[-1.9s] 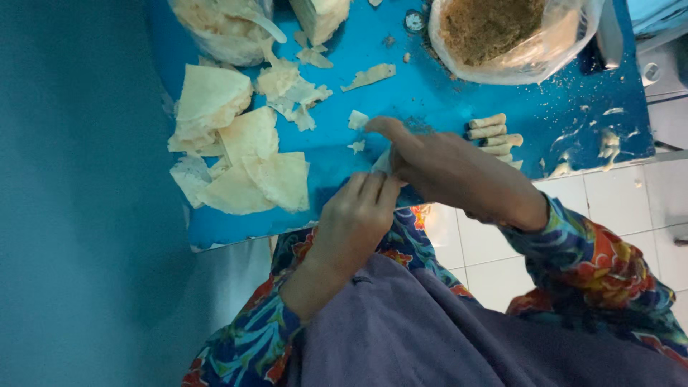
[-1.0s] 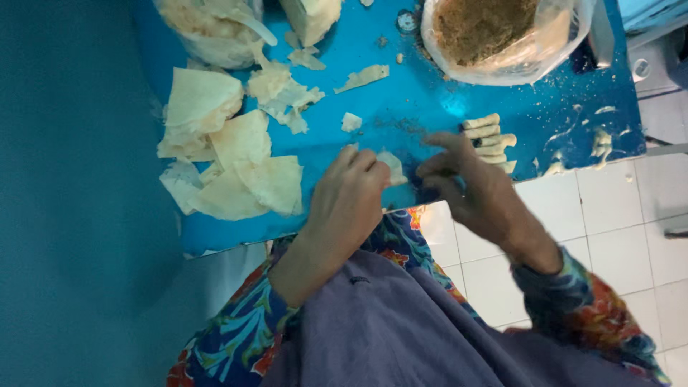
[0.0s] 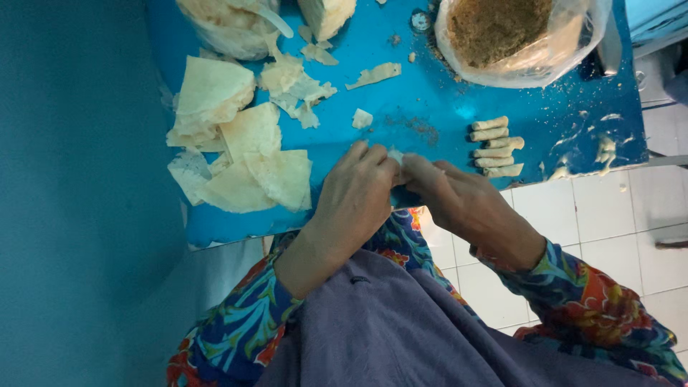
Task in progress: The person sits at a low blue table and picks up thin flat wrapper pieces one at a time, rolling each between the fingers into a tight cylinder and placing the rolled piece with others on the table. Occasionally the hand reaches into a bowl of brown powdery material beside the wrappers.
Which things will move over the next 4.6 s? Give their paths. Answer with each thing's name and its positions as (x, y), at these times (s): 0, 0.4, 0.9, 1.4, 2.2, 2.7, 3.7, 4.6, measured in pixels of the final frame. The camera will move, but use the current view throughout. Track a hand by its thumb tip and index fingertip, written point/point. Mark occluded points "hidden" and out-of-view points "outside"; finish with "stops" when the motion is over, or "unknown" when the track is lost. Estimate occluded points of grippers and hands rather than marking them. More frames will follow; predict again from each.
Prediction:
thin pale pastry wrapper (rolled into a cylinder): (394, 161) (398, 168) (393, 164) (394, 172) (394, 160) (395, 153) (492, 144) (492, 144)
left hand: (388, 180)/(391, 176) (391, 176)/(390, 176) (380, 192)/(386, 176) (382, 176)/(382, 168) (395, 167)/(387, 117) (279, 157)/(279, 159) (387, 177)/(381, 160) (381, 208)/(382, 187)
right hand: (421, 189)/(410, 161) (408, 178)/(400, 126) (412, 181)/(404, 139) (404, 177)/(393, 115) (416, 178)/(401, 132) (409, 157)/(422, 105) (411, 181)/(435, 102) (609, 198)/(585, 176)

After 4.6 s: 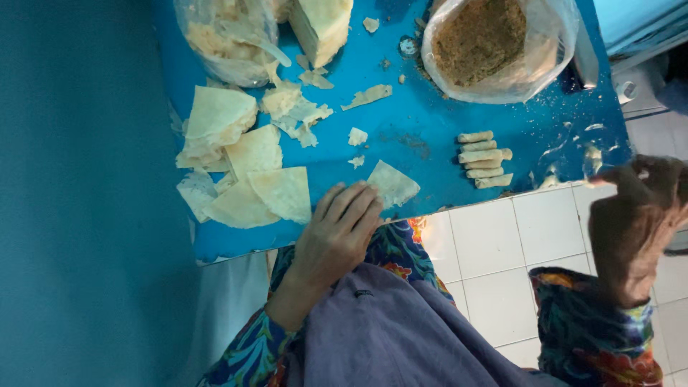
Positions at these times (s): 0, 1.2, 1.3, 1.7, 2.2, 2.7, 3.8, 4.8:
left hand: (378, 220)/(378, 200) (381, 223)/(381, 202) (382, 223)/(382, 201) (382, 223)/(381, 200) (379, 222)/(379, 201) (380, 223)/(379, 202) (361, 202)/(353, 193) (368, 199)/(359, 198)
right hand: (599, 203)/(575, 183) (425, 181)/(395, 163) (427, 179)/(402, 160) (405, 189)/(379, 166) (497, 107)/(479, 87) (462, 51)/outside (469, 50)/outside (416, 190)/(414, 169)

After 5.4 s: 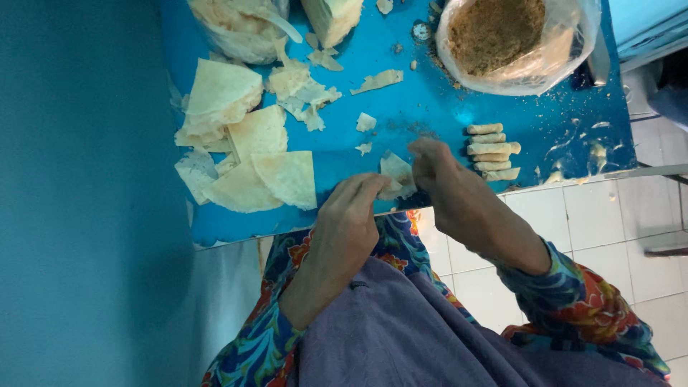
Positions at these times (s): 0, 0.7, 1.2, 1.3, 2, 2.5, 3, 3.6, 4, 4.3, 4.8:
thin pale pastry wrapper (rolled into a cylinder): (396, 177) (393, 171) (388, 164) (388, 162) (394, 159) (391, 158) (389, 158) (390, 155) (392, 152) (418, 163) (489, 148)
small stack of wedge-shaped wrappers: (287, 176) (287, 176) (287, 176) (287, 176) (287, 176) (287, 176) (287, 176) (287, 176) (287, 176) (287, 176) (298, 184)
left hand: (372, 197)/(383, 178) (380, 193)/(383, 186) (381, 185)/(387, 171) (381, 193)/(389, 176) (380, 182)/(384, 170) (377, 168)/(379, 166) (373, 182)/(377, 171) (390, 191)/(378, 164) (321, 168)/(305, 135) (280, 164)/(283, 166) (291, 156)/(286, 156)
right hand: (433, 184)/(416, 151) (405, 205)/(400, 158) (397, 177)/(390, 136) (404, 180)/(398, 144) (408, 179)/(406, 150) (404, 169)/(401, 124) (402, 177)/(399, 156) (416, 197)/(405, 167) (428, 171)/(415, 111) (427, 164)/(449, 120) (498, 145)/(523, 95)

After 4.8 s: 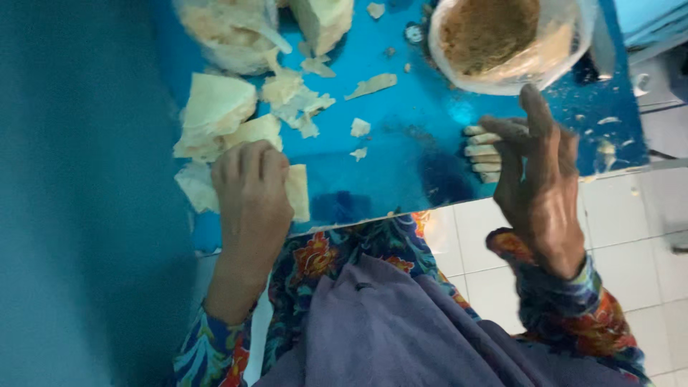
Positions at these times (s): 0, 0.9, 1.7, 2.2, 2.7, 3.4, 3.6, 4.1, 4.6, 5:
thin pale pastry wrapper (rolled into a cylinder): hidden (367, 165) (382, 168) (424, 177) (410, 184) (394, 192) stops
small stack of wedge-shaped wrappers: (295, 191) (365, 170) (366, 176) (259, 150) (262, 155) stops
left hand: (287, 164)/(281, 164) (366, 188)/(343, 149) (364, 189)/(352, 166) (255, 175)/(239, 154) (278, 180)/(260, 158) (373, 229)/(380, 210) stops
right hand: (494, 146)/(515, 96) (379, 195)/(412, 127) (388, 187)/(407, 125) (447, 183)/(449, 119) (465, 89)/(496, 38) (430, 196)/(404, 162) (425, 199)/(396, 164) (439, 215)/(408, 170) (430, 196)/(375, 175) (445, 191)/(413, 175)

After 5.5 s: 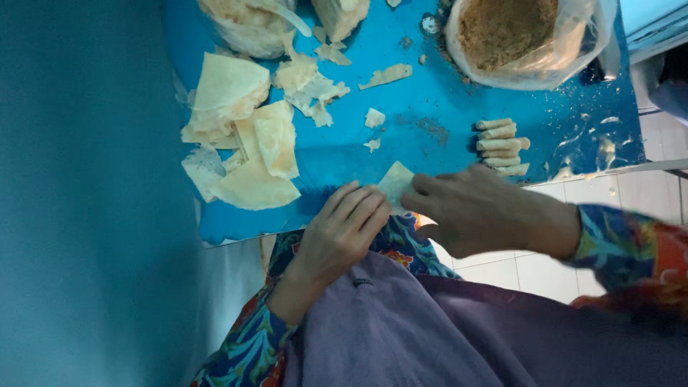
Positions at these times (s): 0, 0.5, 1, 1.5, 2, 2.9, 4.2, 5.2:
thin pale pastry wrapper (rolled into a cylinder): (397, 186) (405, 193) (402, 190) (401, 190) (404, 137) (396, 172) stops
left hand: (376, 218)/(385, 203) (378, 217)/(386, 203) (378, 218)/(390, 200) (385, 212)/(388, 206) (386, 174)/(402, 152) (368, 207)/(380, 191) (364, 208)/(374, 197) (369, 204)/(376, 193)
right hand: (424, 236)/(413, 207) (466, 236)/(458, 205) (439, 192)/(396, 186) (424, 217)/(413, 183) (433, 148)/(432, 125) (513, 15)/outside (454, 105)/(462, 68) (423, 182)/(422, 159)

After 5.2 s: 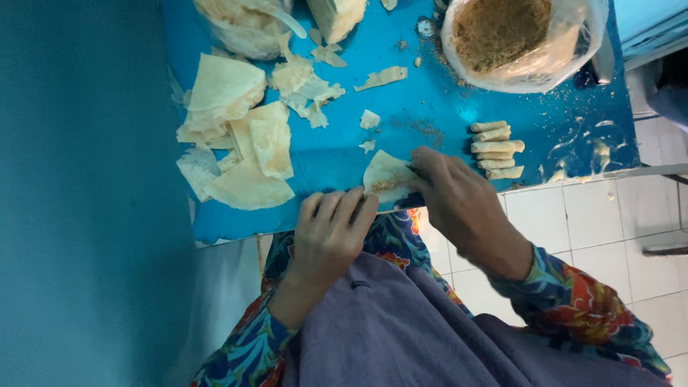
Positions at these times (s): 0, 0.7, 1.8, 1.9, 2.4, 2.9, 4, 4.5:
thin pale pastry wrapper (rolled into a cylinder): (389, 178) (389, 176) (379, 168) (379, 167) (379, 164) (383, 184) (380, 169) (398, 160)
left hand: (364, 205)/(370, 194) (374, 210)/(382, 188) (376, 195)/(381, 179) (373, 198)/(379, 179) (373, 176)/(369, 170) (369, 204)/(370, 194) (361, 191)/(342, 147) (401, 181)/(391, 167)
right hand: (417, 184)/(417, 161) (420, 187)/(410, 153) (397, 184)/(389, 154) (398, 191)/(395, 165) (394, 177)/(385, 133) (399, 201)/(395, 159) (406, 180)/(393, 131) (408, 193)/(422, 117)

